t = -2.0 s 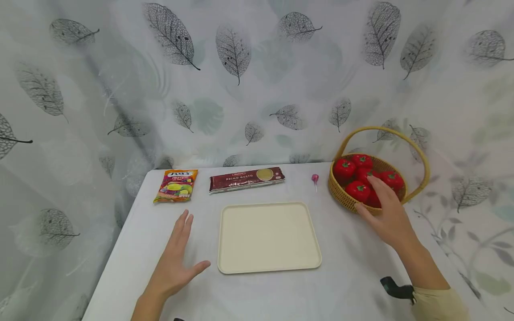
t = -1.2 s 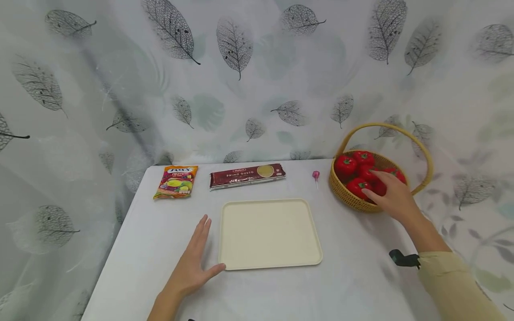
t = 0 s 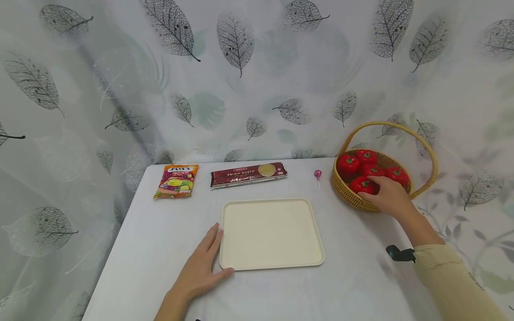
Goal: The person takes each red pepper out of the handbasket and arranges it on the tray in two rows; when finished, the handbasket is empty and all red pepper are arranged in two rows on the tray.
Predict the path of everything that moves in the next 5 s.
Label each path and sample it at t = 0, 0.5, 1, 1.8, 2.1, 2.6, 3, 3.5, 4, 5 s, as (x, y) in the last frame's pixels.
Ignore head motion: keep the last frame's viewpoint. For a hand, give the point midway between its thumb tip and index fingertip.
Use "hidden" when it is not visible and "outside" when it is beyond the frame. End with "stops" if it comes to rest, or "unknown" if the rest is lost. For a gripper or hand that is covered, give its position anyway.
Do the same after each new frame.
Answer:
red bell pepper: (362, 186) (364, 183) (367, 178) (364, 175) (358, 175) (346, 175) (333, 178) (319, 180) (301, 182) (270, 190)
right hand: (366, 187) (368, 182) (369, 177) (368, 171) (363, 171) (350, 173) (339, 176) (324, 178) (304, 181) (271, 187)

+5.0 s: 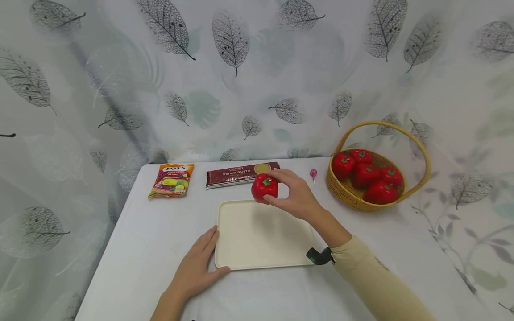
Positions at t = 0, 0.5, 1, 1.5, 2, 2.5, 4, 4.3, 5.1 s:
red bell pepper: (265, 189) (250, 194) (239, 197) (232, 202) stops
right hand: (267, 186) (253, 193) (241, 195) (233, 200) (231, 203) (231, 204) (231, 203) (232, 202) (254, 193)

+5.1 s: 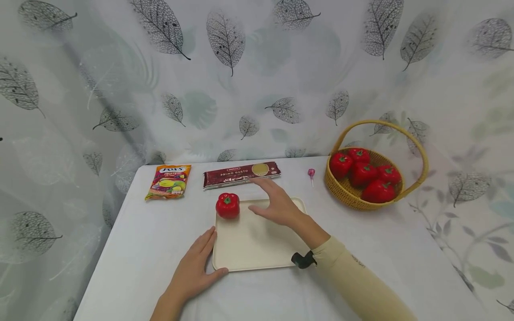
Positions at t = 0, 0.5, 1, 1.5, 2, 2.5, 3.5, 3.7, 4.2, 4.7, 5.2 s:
right hand: (251, 193) (270, 186) (294, 178) (320, 170) (333, 163) (343, 161) (343, 163) (343, 165) (344, 166) (346, 162) (349, 154)

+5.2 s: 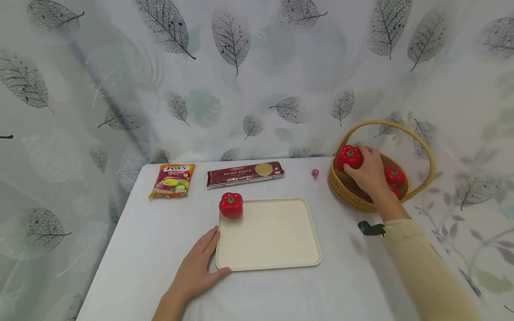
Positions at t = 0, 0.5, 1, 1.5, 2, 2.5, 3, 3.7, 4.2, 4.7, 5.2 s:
red bell pepper: (349, 159) (346, 159) (334, 161) (321, 165) (310, 170) (297, 177) (290, 180) (273, 191) (266, 198) (261, 202) (262, 203)
right hand: (354, 155) (351, 154) (338, 157) (326, 163) (314, 168) (302, 175) (294, 178) (277, 189) (269, 196) (265, 200) (265, 201)

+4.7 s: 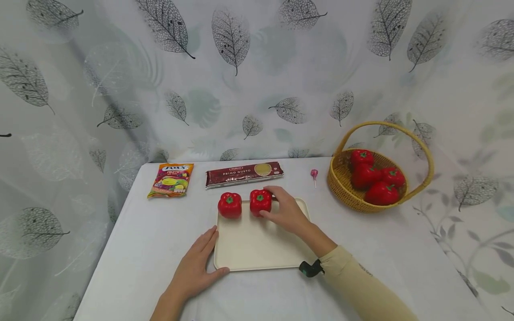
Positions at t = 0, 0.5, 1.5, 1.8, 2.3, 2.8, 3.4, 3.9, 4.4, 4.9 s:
right hand: (264, 201) (264, 201) (263, 201) (266, 199) (282, 189) (302, 181) (333, 170) (357, 163) (368, 165) (372, 173)

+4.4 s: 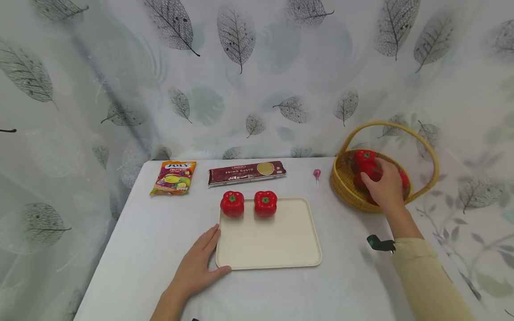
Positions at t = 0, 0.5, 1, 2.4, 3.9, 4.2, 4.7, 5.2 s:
red bell pepper: (367, 175) (367, 176) (366, 178) (354, 168) (309, 190) (305, 196) (299, 201) (298, 202)
right hand: (372, 166) (376, 174) (369, 178) (362, 163) (316, 188) (311, 193) (304, 198) (304, 199)

